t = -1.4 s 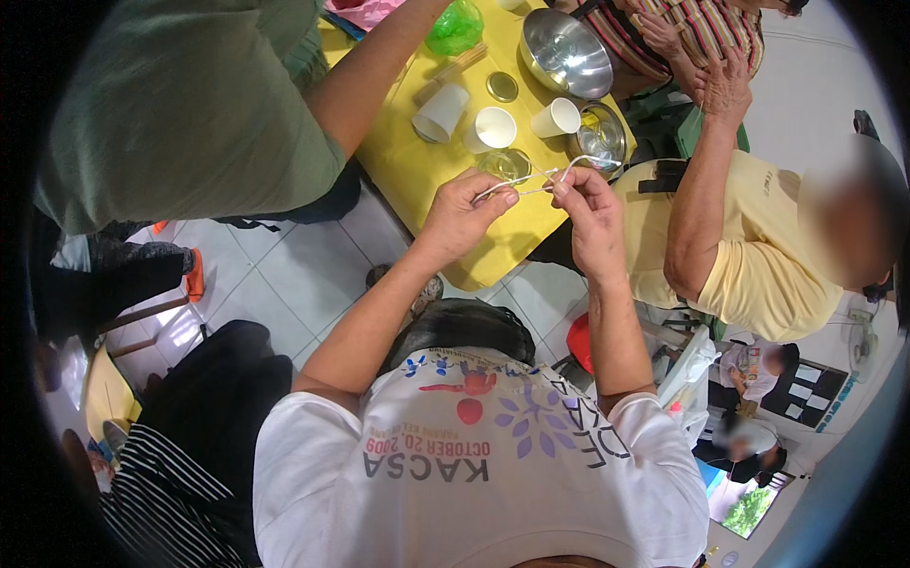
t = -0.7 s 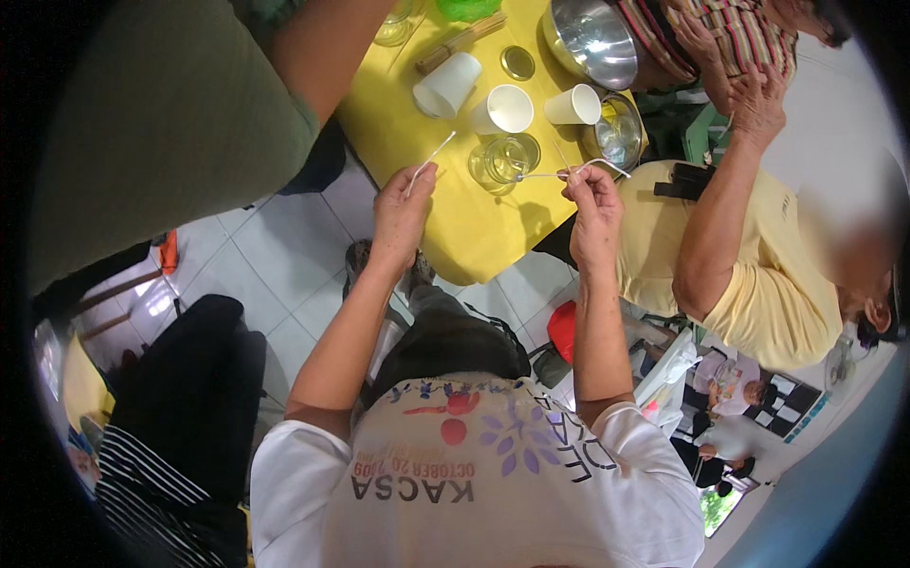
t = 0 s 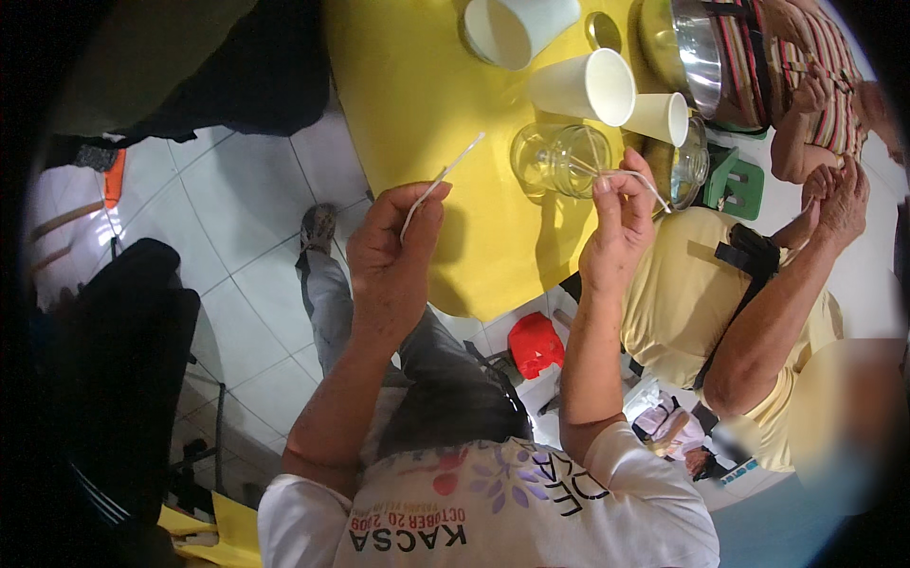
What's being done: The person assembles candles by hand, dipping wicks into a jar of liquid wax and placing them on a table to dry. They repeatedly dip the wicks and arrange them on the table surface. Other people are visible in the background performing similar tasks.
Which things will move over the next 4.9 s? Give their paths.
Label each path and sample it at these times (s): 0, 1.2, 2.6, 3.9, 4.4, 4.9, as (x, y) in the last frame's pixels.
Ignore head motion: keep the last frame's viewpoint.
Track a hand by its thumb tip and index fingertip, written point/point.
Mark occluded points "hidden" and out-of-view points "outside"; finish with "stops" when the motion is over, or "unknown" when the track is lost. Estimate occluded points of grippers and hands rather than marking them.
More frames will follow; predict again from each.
white wick with metal tab: (603, 173) (626, 170) (636, 166) (721, 258) stops
plain white wick: (437, 180) (462, 159) (465, 138) (635, 204) stops
thin wooden stick: (594, 156) (628, 151) (644, 147) (740, 249) stops
left hand: (434, 205)/(439, 191) (457, 178)/(464, 171) (463, 161)/(471, 152) (646, 262)/(649, 235) (637, 268)/(640, 248) (633, 268)/(638, 241)
right hand: (597, 182)/(602, 179) (626, 174)/(625, 172) (642, 172)/(638, 159) (736, 266)/(729, 243) (735, 268)/(724, 250) (737, 270)/(726, 251)

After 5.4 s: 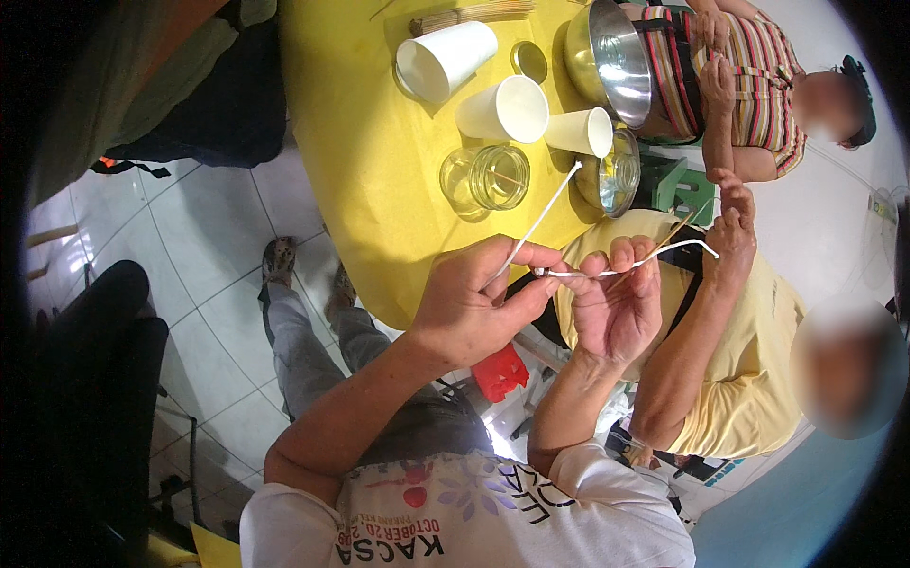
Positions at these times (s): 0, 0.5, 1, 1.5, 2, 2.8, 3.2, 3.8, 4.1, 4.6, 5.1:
white wick with metal tab: (631, 266) (627, 262) (598, 233) (566, 252) (598, 264) (614, 272) (623, 286) (615, 302) (615, 302) (615, 295) (613, 290)
plain white wick: (537, 222) (529, 218) (500, 204) (526, 220) (517, 217) (523, 218) (534, 220) (532, 222) (528, 225) (536, 231) (540, 230)
thin wooden stick: (661, 243) (647, 248) (625, 225) (578, 237) (585, 246) (593, 257) (598, 263) (580, 269) (577, 266) (576, 254) (571, 251)
left hand: (545, 288)/(547, 263) (538, 286)/(543, 257) (524, 265)/(523, 237) (514, 272)/(521, 244) (511, 274)/(510, 245) (513, 278)/(508, 274) (520, 274)/(520, 275) (506, 269)/(503, 271) (499, 276)/(489, 277) (504, 277)/(494, 275) (509, 273)/(496, 277)
right hand: (651, 273)/(639, 256) (647, 266)/(635, 246) (613, 238)/(615, 216) (548, 264)/(537, 234) (535, 262)/(537, 248) (539, 269)/(544, 252) (544, 260)/(549, 258) (529, 263)/(537, 261) stops

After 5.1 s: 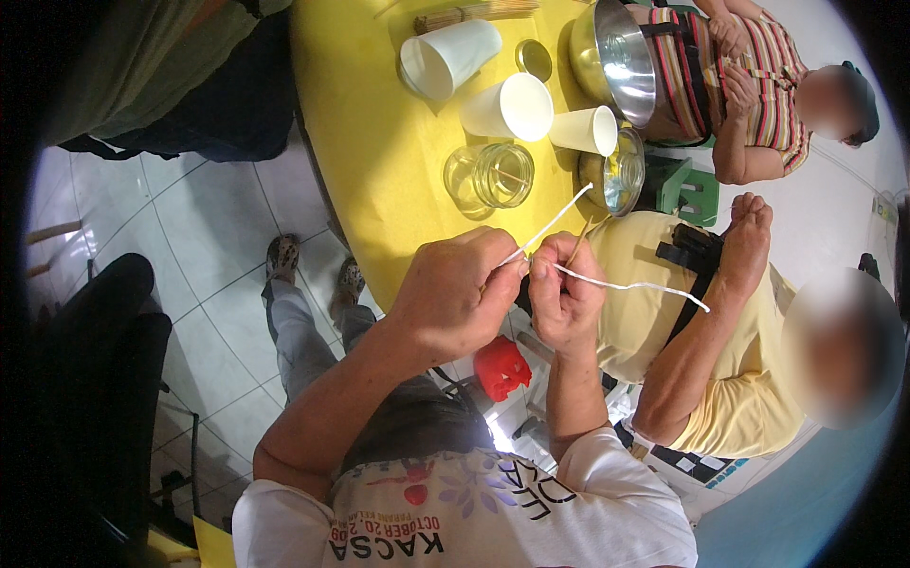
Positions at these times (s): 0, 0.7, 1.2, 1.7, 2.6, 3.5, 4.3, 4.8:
white wick with metal tab: (620, 287) (609, 280) (596, 248) (603, 244) (597, 218) (554, 178) (516, 191) (516, 185)
plain white wick: (547, 226) (518, 209) (489, 209) (495, 193) (477, 180) (547, 156) (542, 165) (546, 175)
thin wooden stick: (577, 247) (571, 252) (622, 243) (645, 244) (658, 228) (603, 180) (585, 185) (547, 203)
left hand: (516, 268)/(502, 272) (502, 252)/(504, 254) (486, 245)/(489, 249) (494, 232)/(497, 237) (488, 211)/(489, 204) (523, 174)/(523, 181) (495, 176)/(507, 165) (507, 193)/(513, 172)
right hand: (531, 260)/(537, 257) (530, 258)/(531, 246) (565, 249)/(566, 236) (580, 242)/(588, 232) (603, 222)/(606, 214) (554, 176)/(554, 169) (572, 198)/(570, 191) (540, 235)/(544, 230)

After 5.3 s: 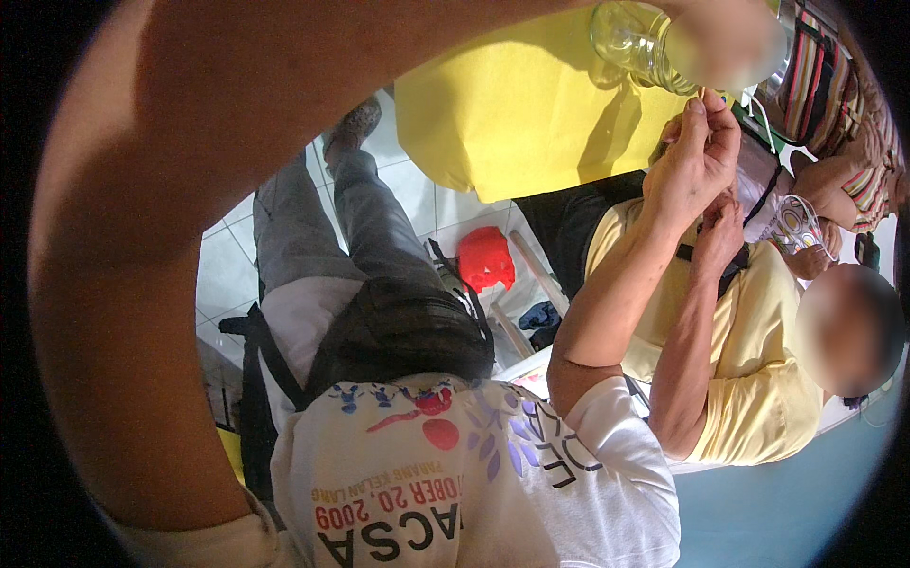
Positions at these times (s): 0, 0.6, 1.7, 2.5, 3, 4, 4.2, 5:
white wick with metal tab: (711, 82) (713, 77) (710, 82) (706, 111) (703, 88) (698, 73) stops
plain white wick: (748, 97) (755, 83) (752, 90) (749, 124) (745, 91) hidden hidden hidden
thin wooden stick: (701, 94) (702, 72) hidden hidden hidden (702, 52) stops
left hand: (714, 96)/(713, 55) (709, 75)/(709, 40) (710, 90)/(704, 61) (703, 133)/(697, 81) (708, 89)/(692, 57) outside outside outside/(639, 1)
right hand: (697, 101)/(702, 92) (700, 84)/(705, 78) (694, 80)/(700, 77) (693, 98)/(694, 98) (695, 79)/(693, 81) stops

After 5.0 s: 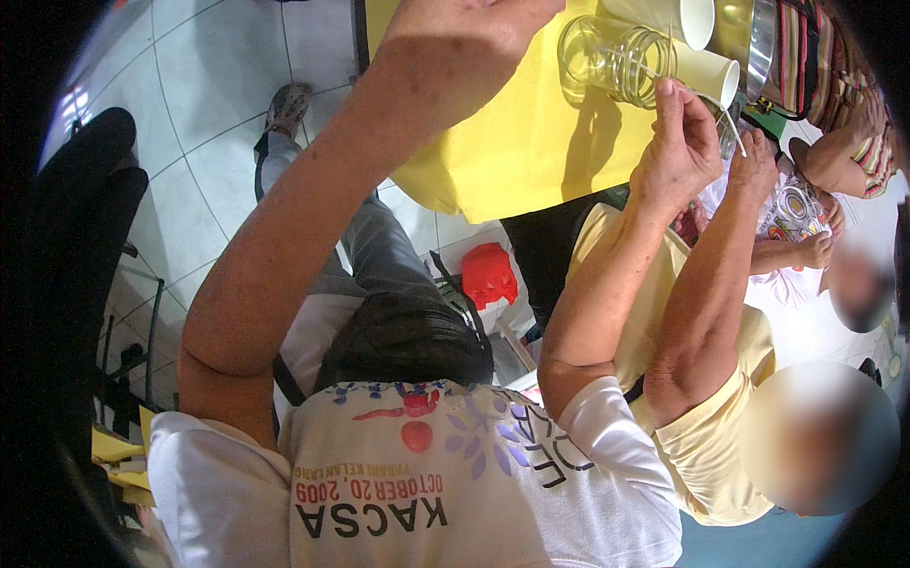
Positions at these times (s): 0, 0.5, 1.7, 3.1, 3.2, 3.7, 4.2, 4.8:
white wick with metal tab: (665, 80) (698, 127) (774, 228) (770, 334) (773, 326) (770, 227) (758, 256) (664, 253)
plain white wick: hidden (595, 18) (780, 228) (838, 249) (842, 230) (798, 139) (830, 226) (750, 211)
thin wooden stick: (668, 57) (694, 86) (789, 221) (781, 360) (788, 311) (782, 217) (721, 239) (650, 263)
left hand: outside/(574, 16) (605, 88)/(595, 80) (715, 253)/(777, 223) (794, 314)/(766, 271) (786, 302)/(762, 263) (752, 238)/(736, 213) (770, 285)/(768, 251) (692, 244)/(690, 203)
right hand: (664, 85)/(669, 86) (684, 124)/(689, 126) (741, 266)/(749, 247) (746, 396)/(756, 355) (763, 387)/(768, 349) (792, 251)/(782, 240) (733, 261)/(743, 250) (629, 291)/(633, 283)

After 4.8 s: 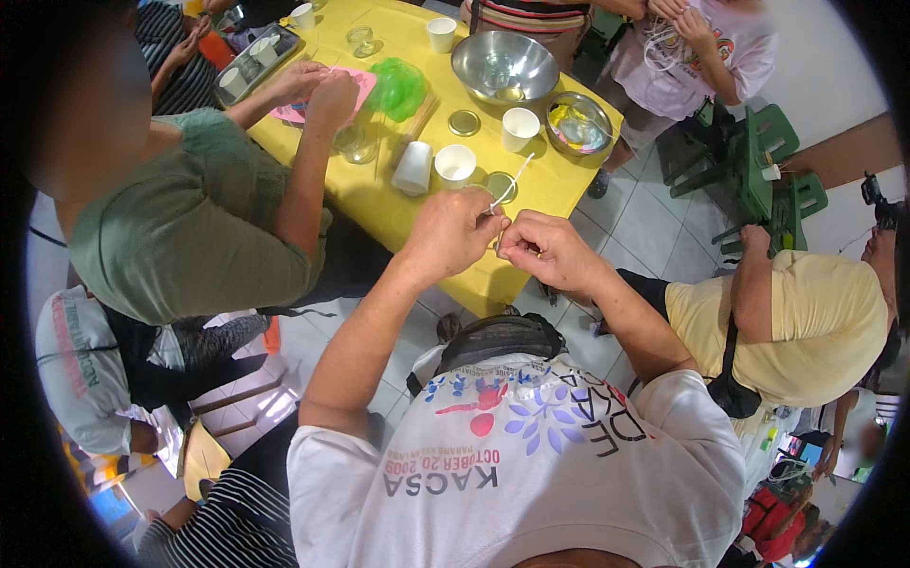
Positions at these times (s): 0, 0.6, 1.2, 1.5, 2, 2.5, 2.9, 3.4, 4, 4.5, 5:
white wick with metal tab: (500, 234) (502, 204) (495, 219) (504, 223) (487, 236) (488, 244) (483, 215) (476, 197) (484, 210) (477, 210) (463, 200)
plain white wick: (512, 183) (459, 180) (491, 181) (463, 183) (465, 204) (472, 206) (465, 189) (455, 185) (453, 195) (445, 194) (444, 196)
thin wooden stick: (499, 241) (493, 187) (493, 212) (492, 204) (489, 213) (480, 238) (473, 212) (472, 196) stops
left hand: (502, 222)/(490, 217) (487, 211)/(487, 216) (490, 221)/(475, 227) (484, 206)/(466, 191) (484, 230)/(486, 234) (485, 240)/(487, 242) (483, 218)/(486, 224) (474, 207)/(482, 214) (478, 214)/(475, 226) (471, 215)/(471, 224) (479, 222)/(473, 214)
right hand: (506, 253)/(508, 250) (510, 213)/(514, 210) (500, 246)/(500, 236) (511, 227)/(514, 224) (498, 235)/(502, 229) (501, 246)/(503, 239) (500, 225)/(501, 215) (491, 216)/(494, 209) (490, 223)/(491, 215) (484, 225)/(490, 218) (480, 213)/(487, 207)

